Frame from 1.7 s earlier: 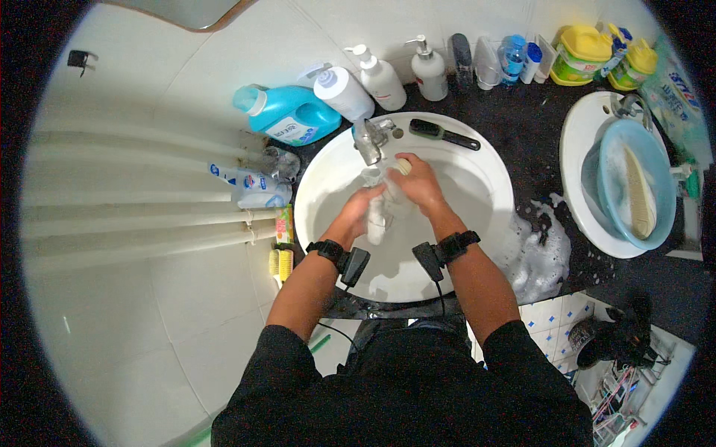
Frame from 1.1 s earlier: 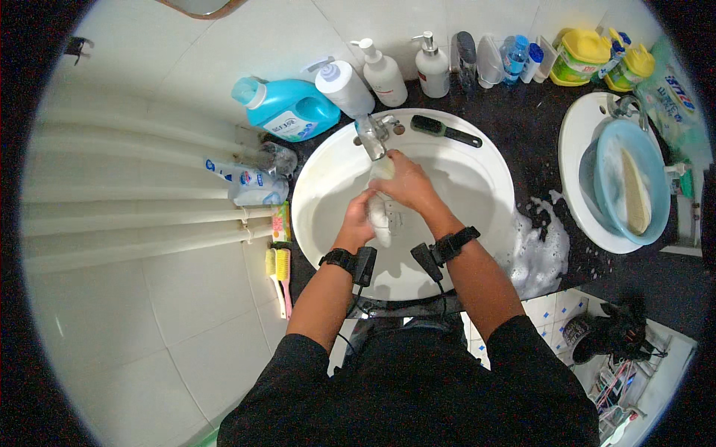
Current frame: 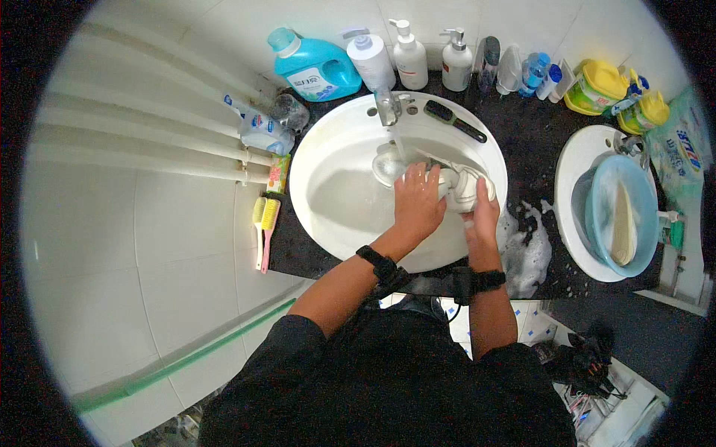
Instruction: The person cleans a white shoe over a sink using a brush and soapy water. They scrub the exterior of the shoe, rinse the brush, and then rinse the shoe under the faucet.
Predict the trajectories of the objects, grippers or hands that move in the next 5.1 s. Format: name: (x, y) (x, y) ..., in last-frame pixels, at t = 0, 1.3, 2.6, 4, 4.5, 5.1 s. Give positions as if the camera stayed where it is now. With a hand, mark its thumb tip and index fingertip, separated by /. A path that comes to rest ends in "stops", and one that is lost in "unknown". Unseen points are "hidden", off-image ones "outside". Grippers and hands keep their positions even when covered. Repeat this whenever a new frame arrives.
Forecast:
white sneaker with blue insole: (450, 182) (464, 170) (434, 179) (453, 181) (461, 183) (472, 176)
left hand: (441, 199)/(436, 167) (483, 207)/(470, 165) (437, 195)/(433, 184) (402, 164)/(402, 158) (416, 164)/(401, 164) (400, 143)/(416, 161)
right hand: (481, 180)/(476, 176) (447, 187)/(476, 164) (482, 189)/(475, 181) (508, 197)/(499, 189) (520, 184)/(516, 177) (537, 192)/(537, 172)

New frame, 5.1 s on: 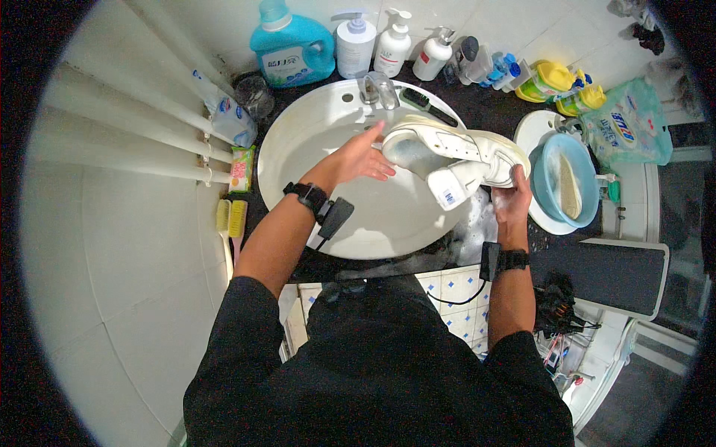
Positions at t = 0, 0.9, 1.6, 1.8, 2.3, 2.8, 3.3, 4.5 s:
white sneaker with blue insole: (453, 156) (466, 135) (445, 153) (424, 160) (392, 155) (435, 157) (490, 162) (494, 166)
left hand: (386, 128)/(396, 145) (410, 97)/(413, 100) (382, 112)/(379, 130) (378, 143)/(372, 134) (355, 156)/(346, 149) (402, 156)/(379, 122) (457, 187)/(435, 125) (462, 188)/(455, 132)
right hand: (516, 166)/(508, 150) (533, 161)/(529, 149) (519, 171)/(502, 171) (497, 170)/(480, 174) (412, 165)/(431, 136) (473, 136)/(468, 150) (536, 143)/(537, 143) (552, 148)/(543, 141)

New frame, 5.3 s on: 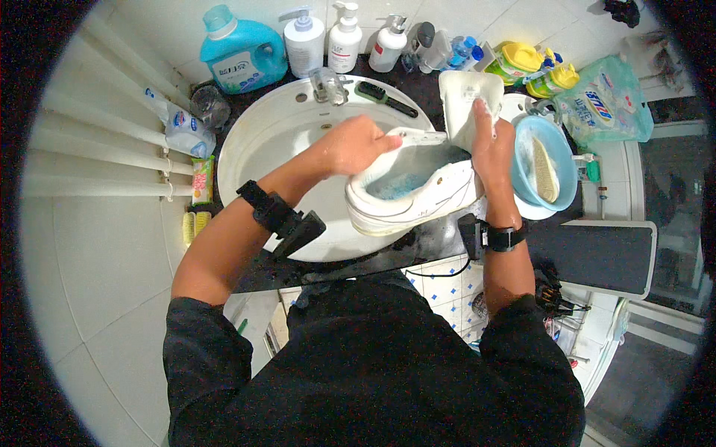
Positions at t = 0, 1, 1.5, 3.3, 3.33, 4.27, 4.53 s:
white sneaker with blue insole: (424, 177) (423, 184) (414, 182) (369, 139) (368, 139) (379, 146) (378, 143)
left hand: (401, 144)/(368, 160) (386, 175)/(393, 165) (372, 116)/(382, 152) (330, 146)/(333, 143) (330, 148)/(333, 144) (342, 157)/(338, 140) (343, 149)/(342, 137)
right hand: (479, 103)/(472, 126) (481, 109)/(477, 128) (481, 110)/(469, 122) (398, 103)/(403, 108) (399, 103)/(403, 107) (415, 111)/(425, 120) (415, 109)/(429, 116)

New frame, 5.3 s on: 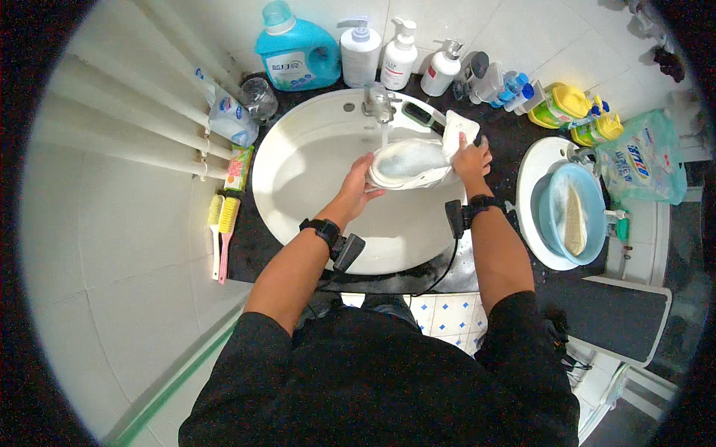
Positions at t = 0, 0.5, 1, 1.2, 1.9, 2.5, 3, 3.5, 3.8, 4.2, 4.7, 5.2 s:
white sneaker with blue insole: (418, 162) (414, 159) (426, 183) (412, 187) (398, 172) (390, 167) (391, 164) (389, 165) (390, 167) (394, 169) (329, 174) (335, 175)
left hand: (367, 154)/(378, 160) (352, 137)/(372, 154) (387, 184)/(416, 197) (407, 194)/(428, 207) (359, 181)/(354, 166) (349, 169)/(340, 164) (351, 159)/(339, 158) (352, 158)/(343, 161) (351, 159)/(346, 162) (346, 157)/(344, 159) (298, 184)/(287, 170) (308, 186)/(291, 167)
right hand: (459, 135)/(466, 149) (464, 139)/(471, 155) (442, 129)/(459, 126) (411, 138)/(421, 132) (444, 149)/(449, 153) (436, 144)/(434, 151) (438, 142)/(437, 155) (436, 141)/(433, 149) (445, 146)/(438, 156) (429, 144)/(433, 149) (367, 131)/(368, 130) (377, 136)/(370, 134)

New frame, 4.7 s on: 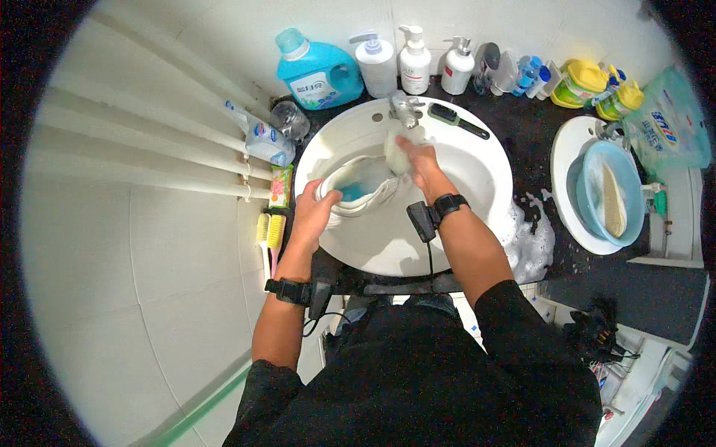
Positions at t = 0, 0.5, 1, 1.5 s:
white sneaker with blue insole: (367, 182) (373, 182) (370, 191) (373, 201)
left hand: (338, 194)/(326, 183) (348, 196)/(330, 179) (347, 199)/(330, 184) (351, 209)/(334, 186)
right hand: (398, 137)/(399, 136) (408, 141)/(401, 140) (394, 143)/(394, 145) (407, 153)/(400, 156)

